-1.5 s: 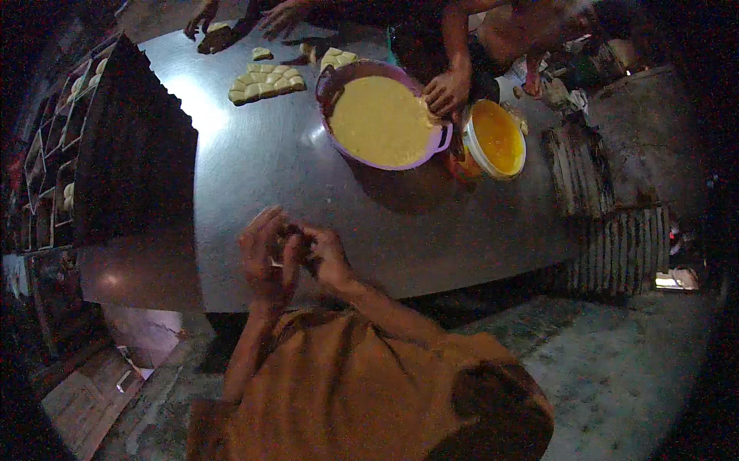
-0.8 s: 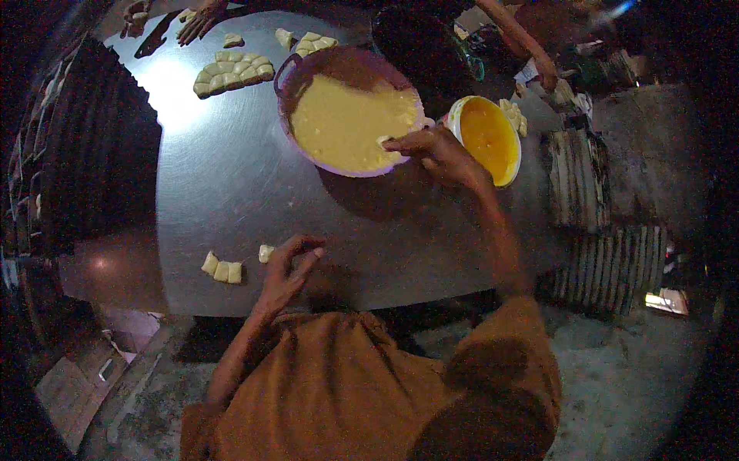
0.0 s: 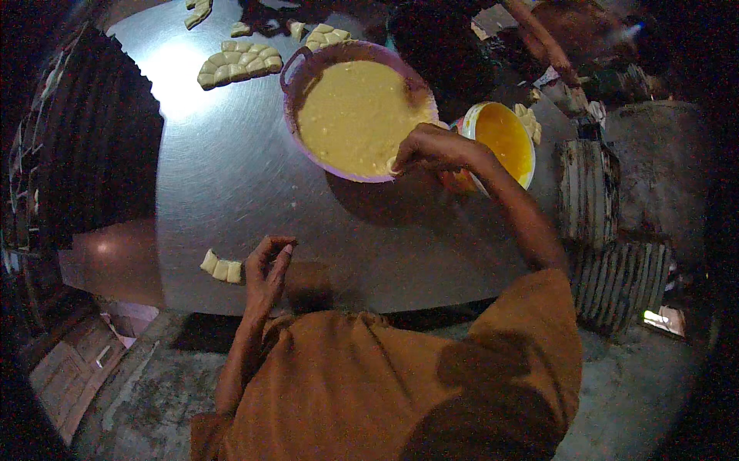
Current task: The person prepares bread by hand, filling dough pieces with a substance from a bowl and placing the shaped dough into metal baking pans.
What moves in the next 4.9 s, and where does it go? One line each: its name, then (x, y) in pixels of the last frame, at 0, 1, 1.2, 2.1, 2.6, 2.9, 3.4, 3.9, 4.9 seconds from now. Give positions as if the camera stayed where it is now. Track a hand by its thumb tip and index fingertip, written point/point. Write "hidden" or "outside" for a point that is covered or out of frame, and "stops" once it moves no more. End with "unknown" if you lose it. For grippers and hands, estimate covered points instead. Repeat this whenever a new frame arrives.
pale dough piece: (394, 166) (261, 251) (250, 263) (233, 249) (240, 244) (239, 251) (250, 274) (261, 274) (307, 236)
left hand: (289, 248)/(292, 244) (253, 249)/(259, 243) (255, 269)/(254, 256) (230, 247)/(239, 234) (241, 248)/(249, 232) (239, 245)/(250, 240) (255, 284)/(256, 272) (262, 276)/(262, 272) (213, 243)/(212, 229)
right hand: (406, 170)/(402, 168) (291, 273)/(279, 262) (283, 282)/(269, 272) (246, 258)/(246, 242) (255, 254)/(260, 241) (256, 271)/(241, 260) (256, 272)/(260, 263) (271, 271)/(269, 269) (316, 239)/(313, 228)

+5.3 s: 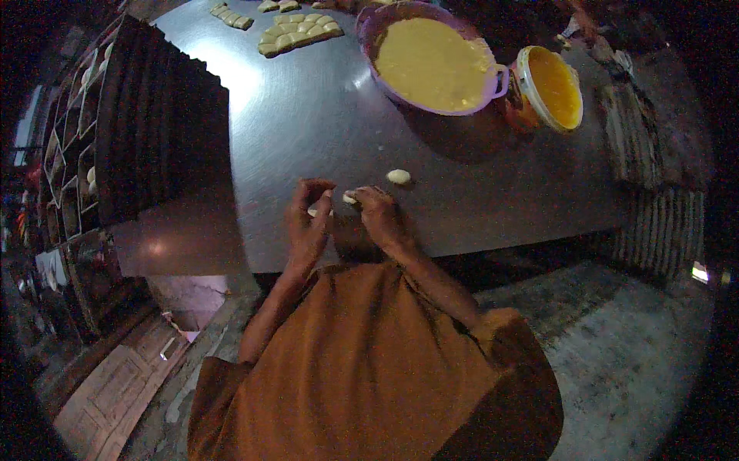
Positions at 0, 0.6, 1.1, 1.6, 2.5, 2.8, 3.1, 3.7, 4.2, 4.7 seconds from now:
pale dough piece: (351, 197) (505, 177) (544, 74) (542, 90) (488, 160) (448, 184) (397, 186) (355, 236) (349, 198) (348, 197)
left hand: (333, 195)/(330, 185) (483, 219)/(480, 185) (384, 178)/(386, 176) (395, 182)/(397, 182) (439, 163)/(452, 164) (408, 183)/(424, 179) (375, 181)/(371, 169) (345, 205)/(349, 195) (345, 200)/(352, 186) (345, 188)/(352, 179)
right hand: (357, 209)/(352, 193) (501, 184)/(494, 165) (535, 80)/(534, 77) (537, 87)/(529, 79) (484, 176)/(469, 126) (457, 193)/(448, 151) (417, 205)/(404, 192) (384, 224)/(369, 213) (358, 210)/(363, 193) (362, 214)/(356, 200)

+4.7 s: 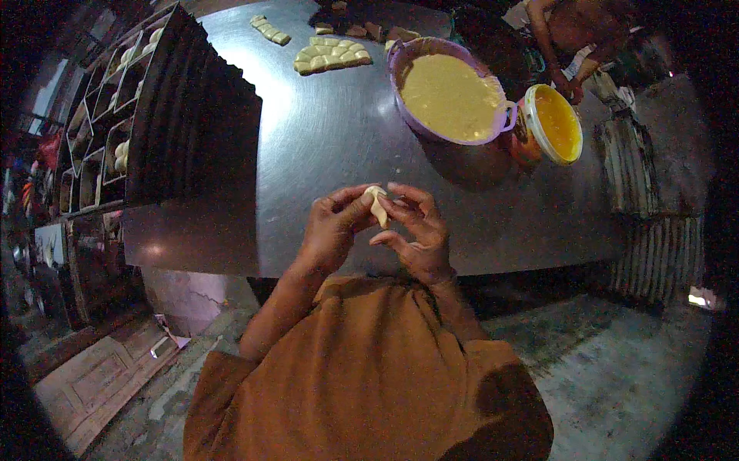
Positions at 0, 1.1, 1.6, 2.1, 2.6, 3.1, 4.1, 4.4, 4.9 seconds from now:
pale dough piece: (376, 203) (385, 230) (410, 212) (412, 206) stops
pale dough piece: (345, 231) (345, 231) (345, 231) (344, 229) (425, 228) (456, 154) (490, 56) (486, 60) (481, 65)
left hand: (371, 197)/(376, 191) (389, 231)/(384, 205) (357, 202)/(350, 176) (320, 235)/(321, 218) (322, 233)/(326, 216) (445, 221)/(444, 204) (370, 191)/(373, 192) (367, 193)/(370, 193) (362, 186)/(363, 184)
right hand: (384, 222)/(382, 207) (399, 230)/(399, 228) (415, 218)/(416, 205) (364, 239)/(358, 224) (433, 240)/(424, 222) (403, 251)/(397, 232) (485, 61)/(483, 56) (478, 64)/(478, 63) (482, 66)/(476, 62)

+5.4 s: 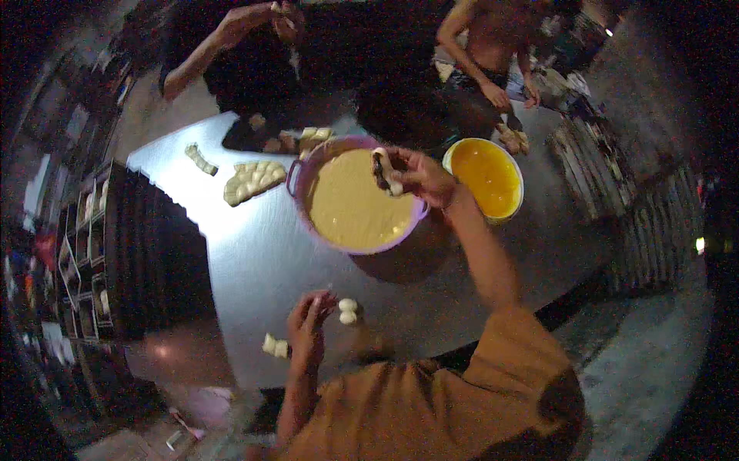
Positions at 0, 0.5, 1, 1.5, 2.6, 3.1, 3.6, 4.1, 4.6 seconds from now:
pale dough piece: (387, 172) (347, 308) (306, 333) (294, 354) (293, 337) (307, 344) (338, 363) (365, 303) (367, 307)
left hand: (318, 299)/(326, 294) (331, 319)/(348, 311) (314, 336)/(312, 325) (293, 335)/(302, 330) (294, 328)/(303, 321) (310, 346)/(314, 338) (341, 368)/(340, 336) (272, 326)/(271, 317) (275, 344)/(269, 337)
right hand: (394, 178)/(378, 159) (365, 311)/(356, 271) (342, 338)/(323, 336) (318, 351)/(304, 344) (311, 347)/(296, 342) (316, 341)/(318, 332) (353, 357)/(354, 349) (376, 308)/(374, 301) (293, 353)/(281, 351)

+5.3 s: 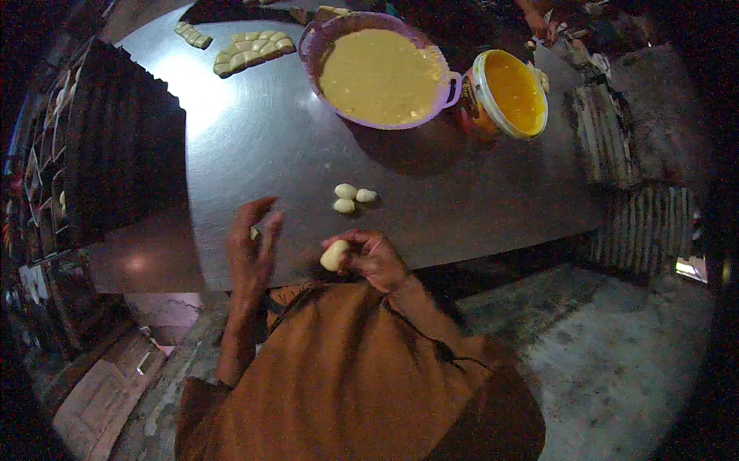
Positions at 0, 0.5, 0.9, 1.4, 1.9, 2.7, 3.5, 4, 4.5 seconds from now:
pale dough piece: (335, 255) (402, 186) (457, 132) (404, 105) (417, 111) (359, 174) (266, 225) (263, 258) (257, 235)
left hand: (283, 221)/(272, 203) (439, 255)/(430, 221) (415, 220)/(414, 192) (343, 202)/(345, 195) (347, 200)/(350, 195) (344, 195)/(363, 187) (287, 224)/(283, 211) (279, 225)/(289, 225) (273, 231)/(279, 216)
right hand: (340, 259)/(329, 241) (380, 245)/(373, 230) (460, 145)/(452, 132) (415, 110)/(423, 110) (428, 114)/(418, 113) (382, 189)/(364, 147) (318, 233)/(299, 223) (308, 244)/(294, 231) (290, 233)/(292, 219)

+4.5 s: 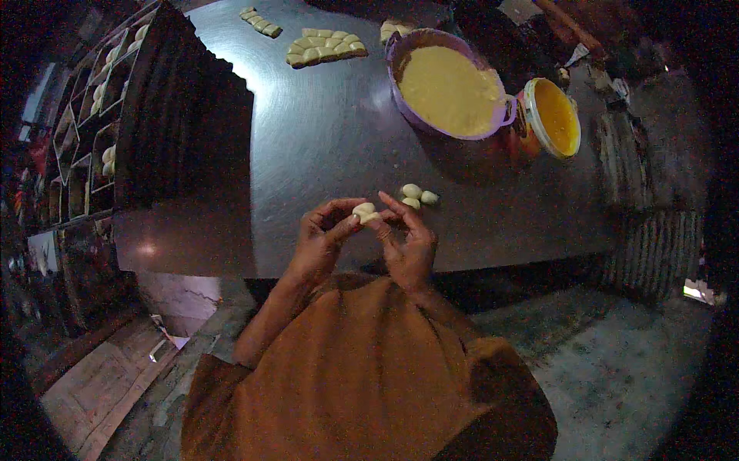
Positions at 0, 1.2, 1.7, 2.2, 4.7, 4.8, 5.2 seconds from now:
pale dough piece: (365, 212) (395, 239) (422, 234) (423, 209) hidden hidden hidden
pale dough piece: (314, 221) (314, 221) (314, 221) (314, 221) (326, 202) (309, 217) hidden
left hand: (358, 217)/(362, 203) (390, 244)/(390, 240) (427, 236)/(425, 200) (306, 209)/(297, 192) unknown
right hand: (375, 220)/(378, 207) (400, 241)/(398, 233) (426, 238)/(427, 225) (421, 222)/(424, 209) (328, 236)/(313, 226) (318, 238)/(304, 226) (376, 231)/(364, 228)

